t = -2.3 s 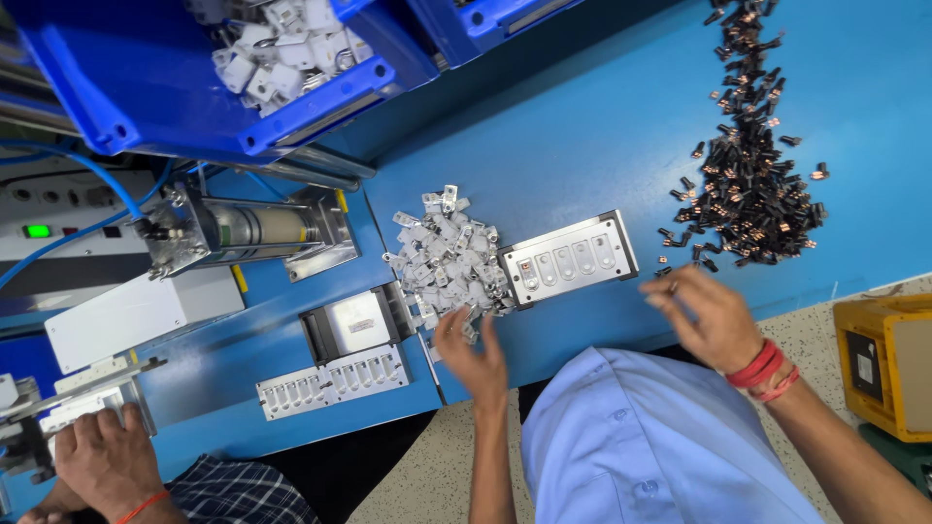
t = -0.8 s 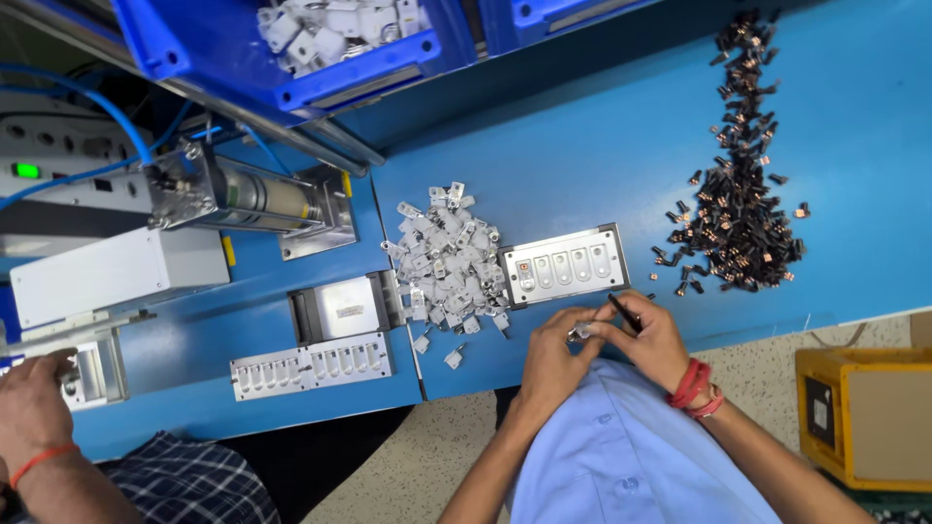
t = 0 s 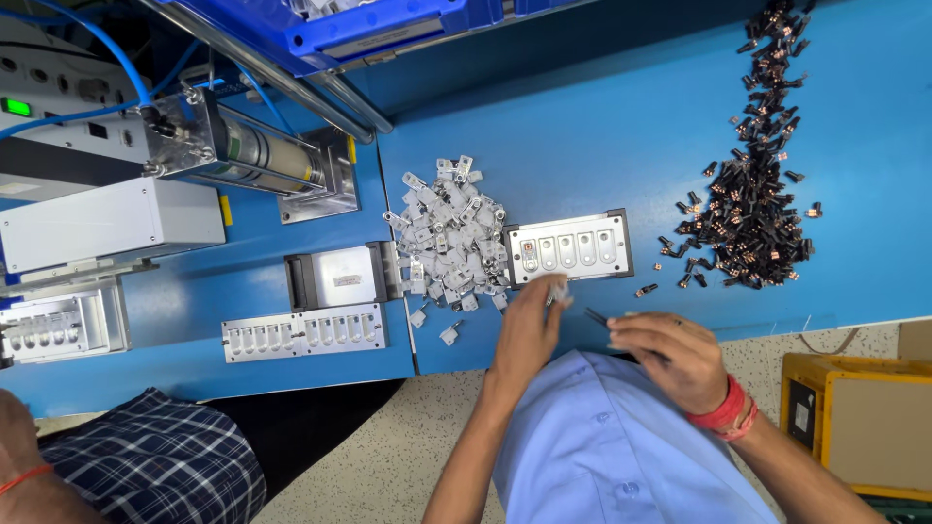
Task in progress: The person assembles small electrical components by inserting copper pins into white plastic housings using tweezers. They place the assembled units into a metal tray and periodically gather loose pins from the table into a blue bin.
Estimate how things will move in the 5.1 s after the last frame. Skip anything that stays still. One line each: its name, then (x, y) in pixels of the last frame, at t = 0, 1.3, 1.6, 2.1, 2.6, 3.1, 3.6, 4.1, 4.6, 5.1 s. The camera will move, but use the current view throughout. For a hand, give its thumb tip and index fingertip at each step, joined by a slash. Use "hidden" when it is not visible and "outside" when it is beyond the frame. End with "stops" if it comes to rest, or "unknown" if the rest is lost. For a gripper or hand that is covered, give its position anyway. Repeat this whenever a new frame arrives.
black tweezers: (603, 320) (661, 236) (625, 261) (628, 295) (612, 328) (638, 318) (711, 270) (672, 277) (600, 319) (621, 358)
white plastic housing: (558, 294) (545, 250) stops
white plastic housing: hidden (534, 308) (588, 272) (552, 316) (562, 318) (564, 275) (564, 248) stops
white plastic housing: hidden hidden hidden hidden hidden hidden hidden (429, 329) (561, 334) (568, 338)
left hand: (559, 304)/(565, 279) (526, 305)/(519, 291) (591, 277)/(596, 261) (571, 315)/(568, 296) (575, 323)/(576, 298) (566, 285)/(566, 264) (479, 277)/(463, 262) (440, 325)/(426, 314) (557, 335)/(575, 319) (579, 343)/(582, 317)
right hand: (619, 345)/(616, 335) (627, 244)/(637, 237) (607, 264)/(610, 259) (607, 318)/(604, 306) (609, 338)/(602, 325) (628, 325)/(631, 315) (696, 258)/(694, 244) (650, 283)/(655, 267) (574, 338)/(588, 327) (611, 372)/(608, 356)

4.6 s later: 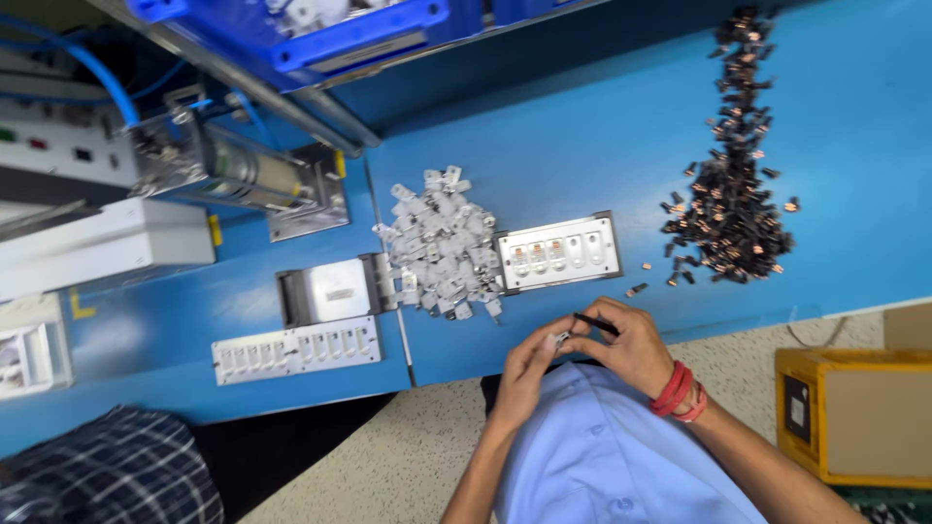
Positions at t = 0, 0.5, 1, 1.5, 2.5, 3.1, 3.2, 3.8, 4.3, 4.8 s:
black tweezers: (596, 323) (619, 360) (603, 326) (732, 294) (641, 321) (588, 317) (589, 307) (595, 316) (603, 314) (597, 331)
white plastic housing: (558, 339) (565, 343) (570, 291) (576, 250) stops
white plastic housing: hidden hidden hidden hidden hidden (544, 331) (553, 337) (564, 326) (561, 318) (577, 333)
left hand: (554, 341)/(571, 324) (576, 348)/(578, 322) (572, 301)/(570, 278) (542, 288)/(535, 268) (529, 305)/(509, 293) (541, 342)/(533, 309) (558, 345)/(554, 311) (571, 334)/(567, 300) (568, 326)/(567, 294) (579, 337)/(590, 312)
right hand: (570, 343)/(584, 332) (609, 375)/(605, 359) (617, 351)/(614, 341) (714, 296)/(708, 282) (623, 325)/(621, 316) (571, 335)/(565, 329) (572, 322)/(569, 316) (582, 320)/(582, 311) (578, 329)/(576, 317) (595, 340)/(591, 320)

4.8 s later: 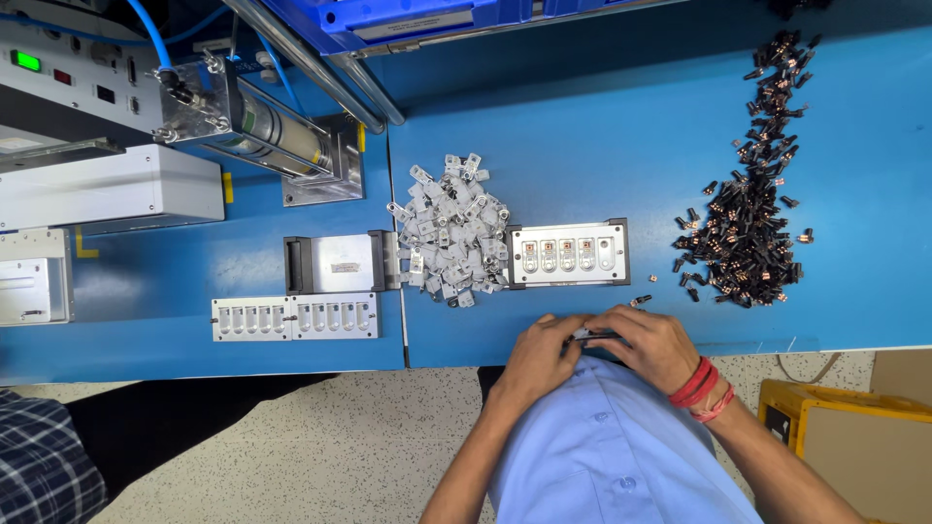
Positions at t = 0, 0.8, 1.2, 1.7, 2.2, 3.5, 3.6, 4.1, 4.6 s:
black tweezers: (597, 336) (615, 336) (617, 347) (633, 307) (651, 272) (657, 310) (668, 311) (702, 329) (688, 292)
five-slot metal tray: (568, 253) (568, 253) (568, 253) (568, 253) (568, 252) (331, 262) stops
five-slot metal tray: (335, 316) (335, 316) (335, 316) (335, 316) (335, 316) (404, 332) (459, 329) (578, 253) (577, 255)
white plastic housing: (577, 336) (566, 329) (575, 329) (613, 300) (605, 250) hidden hidden hidden hidden
left hand: (578, 340)/(592, 317) (574, 335)/(587, 310) (582, 341)/(594, 312) (588, 340)/(582, 294) (560, 268)/(558, 258) (398, 356)/(391, 311) (458, 359)/(440, 306) (559, 282)/(579, 220) (563, 255)/(558, 219)
right hand: (594, 346)/(593, 325) (608, 339)/(608, 326) (608, 356)/(605, 346) (606, 316)/(617, 288) (620, 284)/(637, 249) (634, 309)/(634, 295) (646, 309)/(644, 296) (681, 320)/(683, 309) (671, 288)/(688, 274)

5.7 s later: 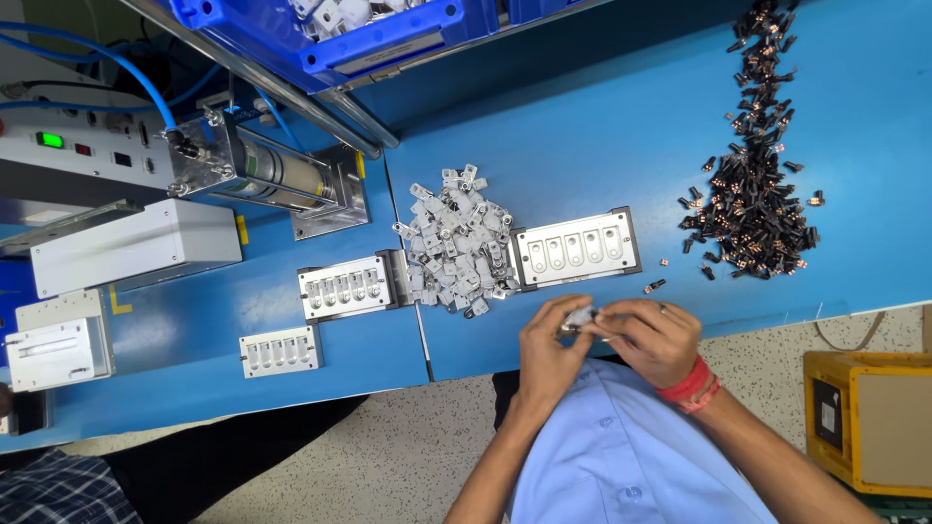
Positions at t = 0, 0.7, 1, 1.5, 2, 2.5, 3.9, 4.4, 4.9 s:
black tweezers: (619, 319) (624, 329) (634, 339) (662, 318) (720, 285) (693, 296) (625, 313) (635, 316) (636, 344)
white plastic housing: (578, 317) (582, 319) (582, 321) (535, 252) stops
white plastic housing: hidden hidden hidden hidden hidden (562, 315) (602, 329) (609, 336) (580, 321)
left hand: (591, 329)/(586, 297) (594, 326)/(597, 301) (586, 333)/(596, 303) (545, 263)/(529, 237) (499, 268)/(486, 252) (569, 324)/(563, 300) (598, 346)/(601, 312) (609, 347)/(616, 317) (594, 329)/(593, 304)
right hand: (594, 329)/(605, 321) (636, 355)/(637, 347) (613, 350)/(608, 335) (657, 327)/(658, 312) (695, 287)/(715, 270) (671, 297)/(674, 284) (591, 342)/(612, 327) (601, 346)/(621, 337) (628, 357)/(627, 343)

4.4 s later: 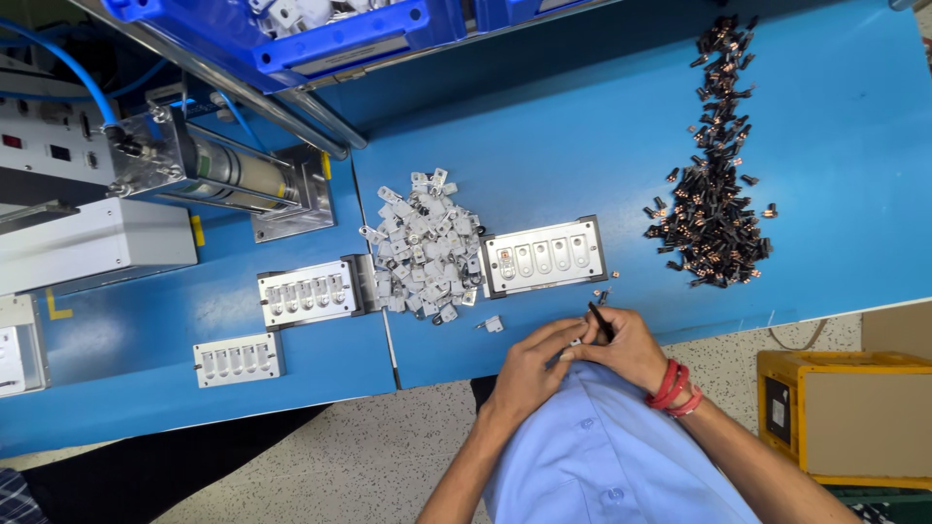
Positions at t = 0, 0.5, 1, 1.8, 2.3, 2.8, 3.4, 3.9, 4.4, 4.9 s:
black tweezers: (600, 322) (600, 351) (642, 313) (698, 294) (600, 344) (608, 331) (596, 337) (705, 303) (668, 280) (594, 339)
white plastic housing: (574, 344) (547, 328) (523, 259) stops
white plastic housing: (492, 325) (492, 325) hidden hidden (542, 326) (546, 333) (547, 308) (543, 256) stops
left hand: (574, 354)/(582, 324) (560, 336)/(559, 311) (535, 277)/(527, 258) (512, 335)/(499, 315) (549, 340)/(545, 310) (561, 336)/(561, 315) (553, 319)/(553, 294) (500, 270)/(487, 243) (483, 302)/(481, 283) (491, 324)/(489, 315)
right hand: (567, 352)/(587, 342) (592, 364)/(591, 351) (626, 313)/(625, 300) (680, 289)/(695, 280) (583, 352)/(582, 338) (593, 341)/(590, 326) (604, 352)/(601, 343) (697, 297)/(693, 287) (648, 280)/(663, 271) (575, 347)/(573, 332)

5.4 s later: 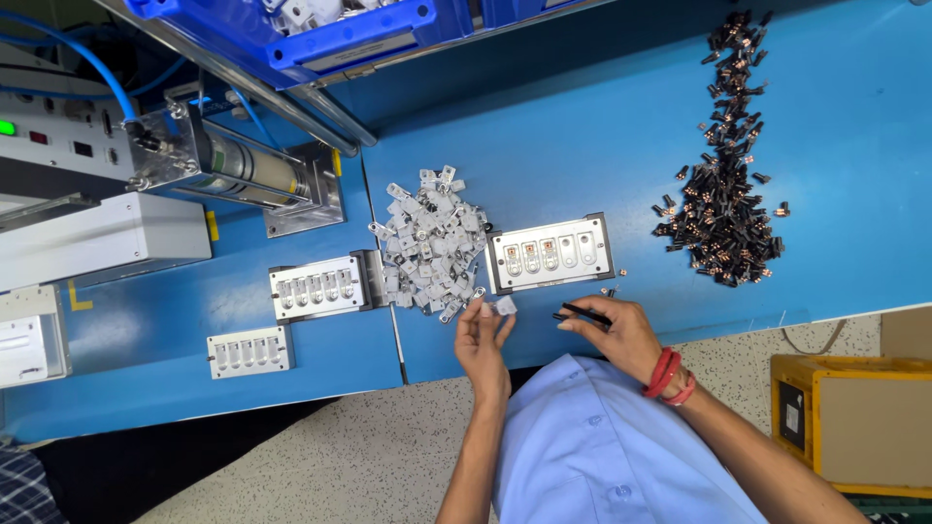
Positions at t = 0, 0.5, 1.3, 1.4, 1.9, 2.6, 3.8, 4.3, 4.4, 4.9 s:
black tweezers: (587, 313) (584, 315) (604, 347) (601, 345) (665, 307) (671, 255) (595, 315) (593, 302) (596, 302) (605, 341)
white plastic housing: (504, 306) (542, 322) (547, 328) (549, 329) (569, 246) stops
white plastic housing: hidden (501, 307) (501, 307) (501, 307) (501, 307) hidden (542, 322) (555, 322) (551, 327) (557, 330)
left hand: (485, 311)/(487, 300) (555, 330)/(552, 304) (562, 335)/(564, 309) (562, 337)/(566, 311) (580, 255)/(565, 227) (573, 266)/(553, 231) (547, 320)/(542, 311) (565, 324)/(566, 304) (570, 336)/(571, 309) (571, 335)/(573, 310)
right hand: (565, 326)/(564, 312) (565, 319)/(565, 303) (598, 361)/(594, 351) (590, 353)/(584, 343) (654, 312)/(657, 299) (650, 261)/(669, 248) (579, 327)/(574, 313) (574, 319)/(578, 302) (576, 321)/(581, 309) (607, 358)/(603, 346)

